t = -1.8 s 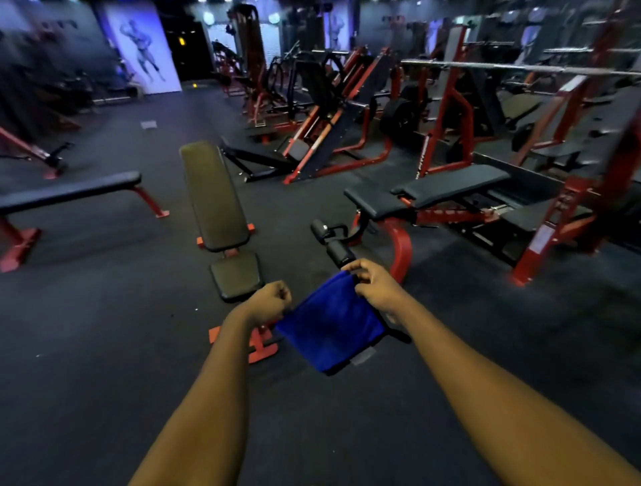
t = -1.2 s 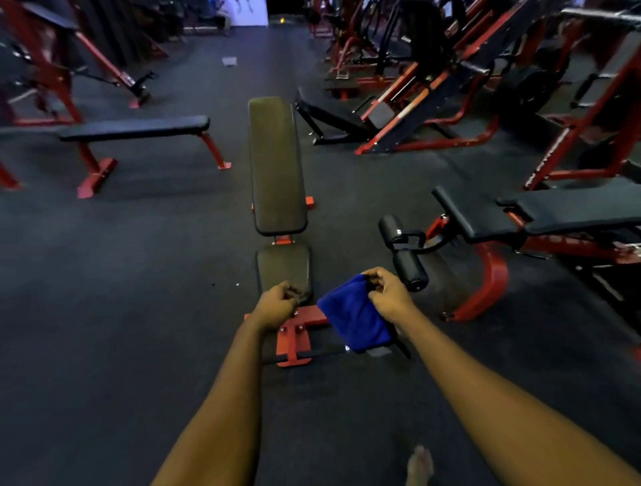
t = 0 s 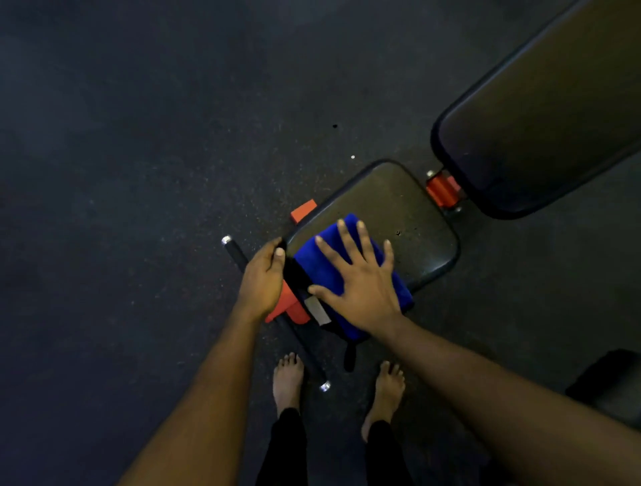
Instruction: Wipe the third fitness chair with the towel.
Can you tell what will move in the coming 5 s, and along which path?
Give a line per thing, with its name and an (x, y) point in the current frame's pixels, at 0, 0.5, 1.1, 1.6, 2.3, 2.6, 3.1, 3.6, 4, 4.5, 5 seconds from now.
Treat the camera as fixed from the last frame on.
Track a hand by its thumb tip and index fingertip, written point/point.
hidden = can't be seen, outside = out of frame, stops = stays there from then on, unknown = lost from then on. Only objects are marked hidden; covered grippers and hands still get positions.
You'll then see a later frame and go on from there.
blue towel with black trim: (351, 276) (322, 255) (315, 266) (325, 274) (358, 298) (348, 283) (343, 304) (372, 292) (385, 286) (439, 252) (435, 225)
left hand: (279, 251)/(281, 241) (249, 286)/(255, 272) (249, 293)/(253, 278) (256, 294)/(263, 279) (259, 246)/(269, 240) (271, 221)/(291, 234) (275, 222)/(287, 232) (281, 223)/(287, 235) (287, 227)/(287, 240) (296, 219)/(294, 224) (296, 220)/(296, 232)
right hand: (311, 285)/(321, 237) (274, 253)/(275, 219) (281, 274)/(275, 239) (291, 281)/(289, 243) (324, 308)/(322, 269) (312, 277)/(324, 241) (313, 289)/(333, 258) (347, 281)/(358, 249) (363, 276)/(374, 245) (424, 235)/(448, 219) (437, 197)/(445, 203)

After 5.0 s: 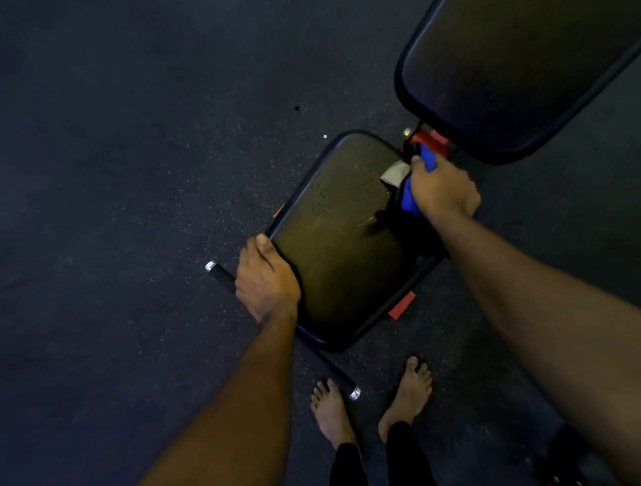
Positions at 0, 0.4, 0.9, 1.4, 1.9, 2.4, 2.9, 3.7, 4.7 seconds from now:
blue towel with black trim: (426, 192) (419, 187) (393, 172) (396, 185) (373, 229) (369, 224) (416, 203) (422, 267) (338, 313)
left hand: (256, 238)/(265, 248) (257, 238)/(267, 247) (254, 237)/(264, 241) (251, 238)/(263, 240) (249, 244)/(258, 241) (248, 244)/(258, 242) (235, 250)/(261, 243) (226, 253)/(258, 250) (344, 266)/(311, 267)
right hand: (419, 159)/(431, 163) (391, 159)/(410, 137) (370, 137)/(379, 121) (362, 193)/(348, 159) (338, 249)/(316, 218) (325, 230)/(315, 196) (389, 178)/(395, 152) (394, 251)/(400, 218) (407, 273)/(361, 271)

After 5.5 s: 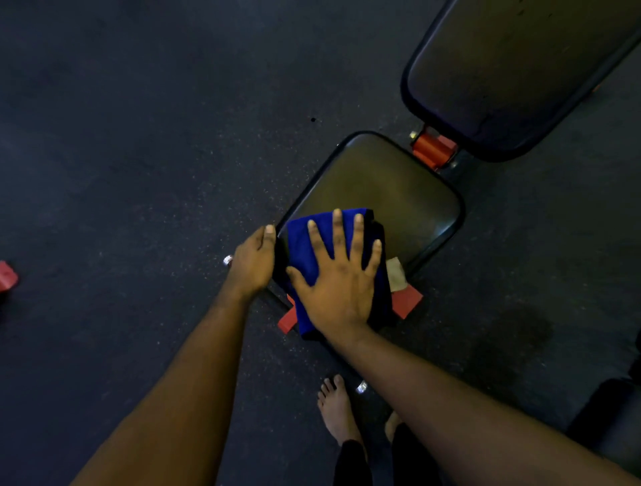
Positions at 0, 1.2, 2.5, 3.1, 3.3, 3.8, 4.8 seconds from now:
blue towel with black trim: (338, 271) (384, 172) (406, 249) (407, 216) (425, 240) (384, 289) (380, 285)
left hand: (270, 225)/(281, 238) (264, 224)/(276, 236) (288, 239)/(269, 227) (279, 218)/(271, 218) (292, 209)/(286, 210) (299, 215)/(288, 216) (298, 216)/(286, 217)
right hand: (294, 269)/(318, 224) (355, 141)/(374, 121) (385, 232)/(405, 203) (385, 194)/(400, 166) (418, 218)/(447, 202) (418, 271)/(431, 274) (403, 266)/(435, 273)

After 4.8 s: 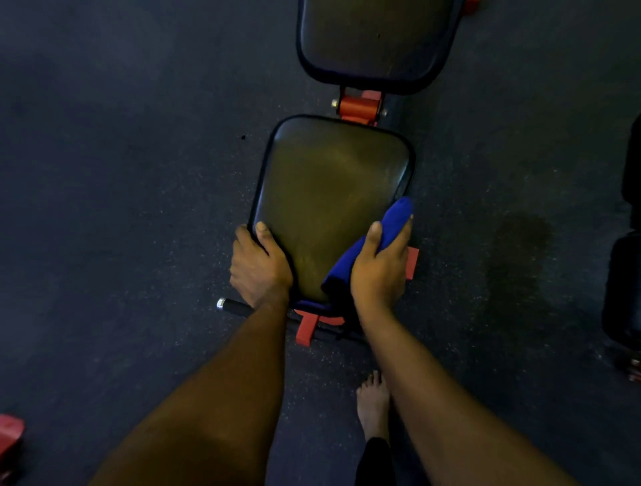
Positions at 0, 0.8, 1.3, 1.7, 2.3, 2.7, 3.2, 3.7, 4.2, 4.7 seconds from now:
blue towel with black trim: (367, 253) (384, 208) (391, 177) (387, 172) (384, 158) (380, 150) (362, 139) (326, 140) (298, 142) (295, 151)
left hand: (257, 224)/(248, 232) (256, 225)/(245, 228) (256, 226)/(247, 228) (256, 226)/(244, 227) (256, 225)/(244, 227) (255, 221)/(244, 226) (253, 225)/(242, 227) (252, 224)/(244, 225) (244, 228)/(250, 232) (225, 252)/(249, 255)
right hand: (378, 223)/(411, 217) (391, 182)/(422, 178) (399, 140)/(422, 129) (375, 144)/(395, 123) (367, 126)/(384, 114) (358, 134)/(363, 114) (340, 128)/(337, 108) (302, 133)/(290, 112) (260, 126)/(268, 128) (249, 156)/(259, 150)

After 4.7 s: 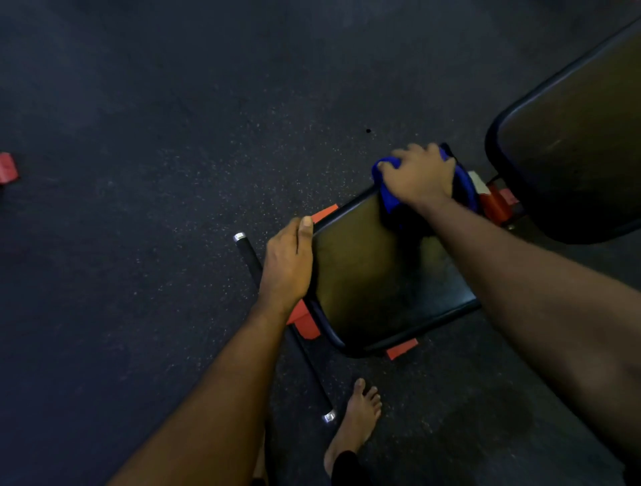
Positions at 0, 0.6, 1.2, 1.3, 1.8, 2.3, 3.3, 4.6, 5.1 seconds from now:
blue towel with black trim: (421, 192) (374, 220) (336, 268) (346, 301) (355, 324) (407, 254) outside outside outside
left hand: (306, 220)/(317, 238) (246, 243)/(268, 257) (228, 245)/(249, 261) (232, 245)/(255, 254) (283, 246)/(305, 259) (283, 241)/(306, 250) (562, 170)/(536, 188) outside outside
right hand: (385, 163)/(393, 165) (331, 195)/(342, 199) (284, 279)/(282, 252) (307, 322)/(287, 286) (308, 334)/(301, 293) (373, 226)/(390, 196) outside outside outside

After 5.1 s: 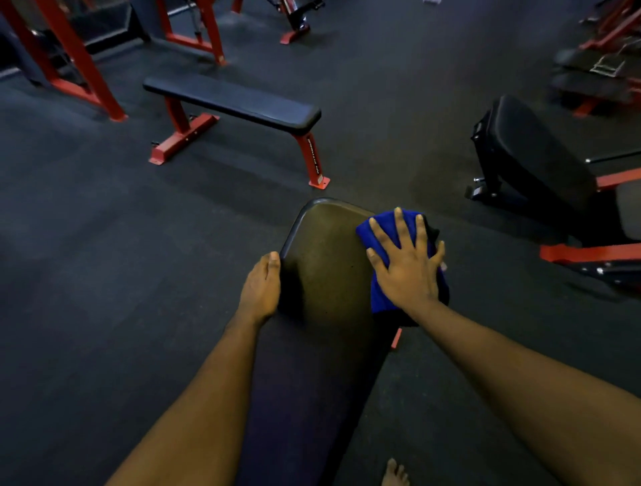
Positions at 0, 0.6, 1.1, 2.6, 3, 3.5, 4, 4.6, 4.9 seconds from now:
blue towel with black trim: (403, 266) (391, 246) (356, 232) (385, 250) (332, 225) (376, 279) (337, 273) (319, 260) (313, 305)
left hand: (274, 254)/(281, 258) (273, 254)/(270, 266) (271, 254)/(270, 264) (272, 256)/(270, 263) (250, 290)/(256, 302) (252, 298)/(252, 301) (252, 299)/(251, 301) (241, 308)/(248, 313) (233, 326)/(242, 329)
right hand: (372, 249)/(378, 218) (354, 242)/(351, 211) (316, 233)/(309, 205) (348, 257)/(339, 227) (289, 236)/(281, 219) (340, 293)/(326, 263) (307, 291)/(290, 266) (279, 268)/(273, 247) (277, 323)/(260, 299)

